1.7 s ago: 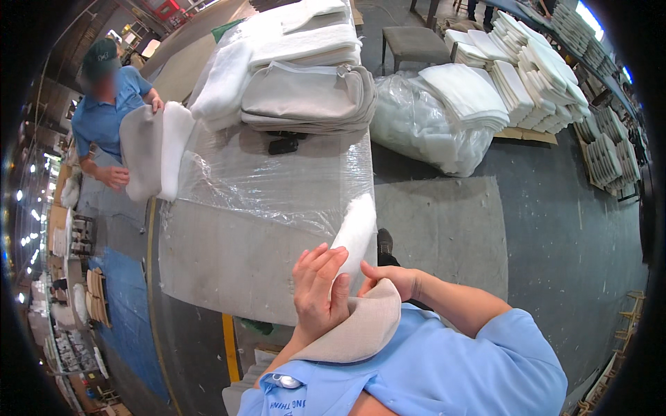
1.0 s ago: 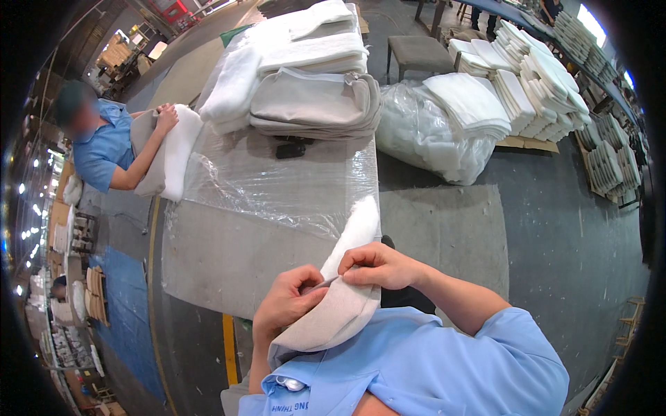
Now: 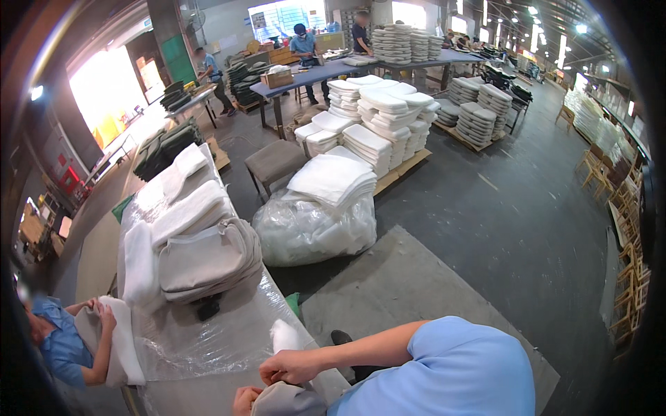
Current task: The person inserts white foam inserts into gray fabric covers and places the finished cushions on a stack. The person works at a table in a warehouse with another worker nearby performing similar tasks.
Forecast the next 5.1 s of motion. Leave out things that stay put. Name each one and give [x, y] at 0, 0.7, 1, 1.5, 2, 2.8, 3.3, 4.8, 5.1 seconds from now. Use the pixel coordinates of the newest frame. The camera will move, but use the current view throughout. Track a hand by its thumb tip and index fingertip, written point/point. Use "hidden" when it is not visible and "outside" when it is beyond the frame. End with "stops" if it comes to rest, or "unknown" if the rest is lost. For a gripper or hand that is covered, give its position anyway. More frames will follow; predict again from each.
gray fabric cover: [286, 401] [284, 402] [289, 399] [299, 398] [280, 415] [284, 415] outside [278, 392] [276, 385]
left hand: [272, 391]/[271, 387] [253, 381]/[253, 371] [262, 379]/[263, 376] [266, 373]/[269, 375] [277, 368]/[278, 369] [292, 373]/[291, 378] [298, 381]/[298, 385] [292, 349]/[286, 348] [293, 347]/[287, 347]
right hand: [278, 382]/[272, 383] [280, 380]/[272, 380] [281, 376]/[273, 376] [311, 384]/[291, 385] [294, 364]/[286, 355] [312, 384]/[295, 380] [311, 375]/[312, 371] [297, 351]/[299, 352] [297, 345]/[301, 350]

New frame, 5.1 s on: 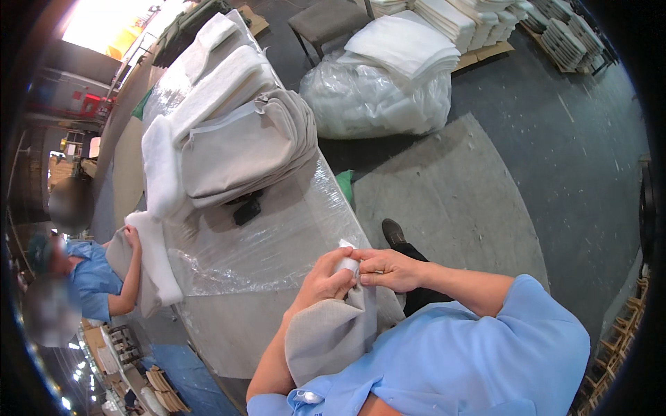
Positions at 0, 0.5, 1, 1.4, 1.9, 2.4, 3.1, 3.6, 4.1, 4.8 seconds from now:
gray fabric cover: [331, 333] [333, 318] [332, 297] [323, 311] [316, 325] [315, 330] [322, 312] [326, 307] [375, 310] [386, 320]
white foam insert: [347, 262] [342, 248] [347, 243] [344, 245] [344, 254] [346, 259] [344, 241] [348, 242] [383, 244] [377, 259]
left hand: [355, 281]/[347, 281] [348, 266]/[344, 263] [346, 250]/[344, 254] [330, 249]/[337, 253] [343, 278]/[346, 261] [341, 288]/[344, 282] [341, 255]/[338, 256] [346, 253]/[347, 262] [384, 253]/[381, 257] [365, 280]/[364, 285]
right hand: [361, 281]/[364, 284] [351, 263]/[352, 270] [352, 253]/[356, 259] [358, 261]/[361, 267] [355, 279]/[360, 274] [352, 284]/[357, 276] [352, 250]/[354, 251] [354, 246]/[357, 260] [393, 249]/[385, 260] [399, 243]/[392, 242]

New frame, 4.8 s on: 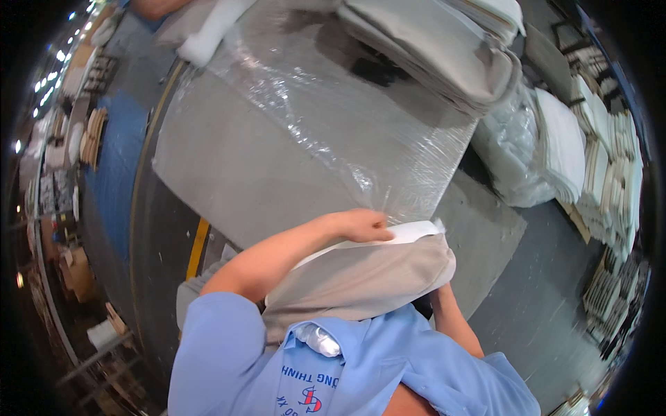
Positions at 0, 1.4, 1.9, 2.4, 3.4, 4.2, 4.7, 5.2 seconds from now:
gray fabric cover: [359, 279] [327, 281] [340, 214] [360, 259] [381, 309] [388, 302] [378, 302] [377, 280]
white foam insert: [408, 231] [278, 286] [234, 186] [414, 185] [416, 249] [401, 240] [398, 246] [419, 237]
left hand: [391, 238]/[379, 237] [317, 303]/[315, 289] [299, 231]/[308, 215] [358, 211]/[366, 210] [391, 263]/[387, 261] [395, 256]/[389, 257] [395, 270]/[389, 273] [386, 248]/[384, 249]
right hand: [431, 239]/[424, 230] [386, 309]/[345, 282] [381, 265]/[375, 230] [353, 315]/[355, 295] [420, 284]/[422, 280] [415, 257]/[414, 257] [416, 251]/[410, 245] [432, 269]/[419, 254]

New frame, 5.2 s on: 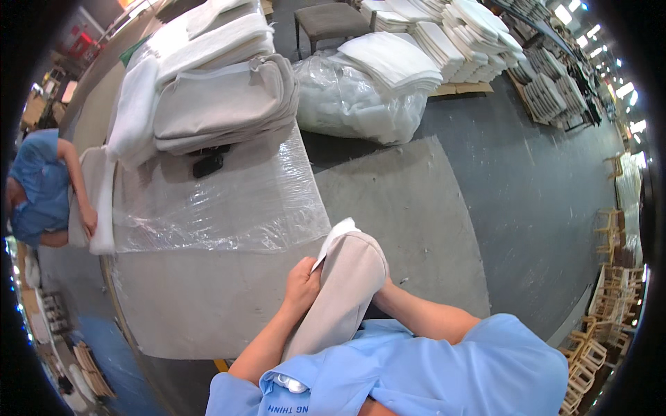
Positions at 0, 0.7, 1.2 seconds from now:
right hand: [371, 244]/[352, 245] [368, 248]/[344, 261] [371, 247]/[348, 264]

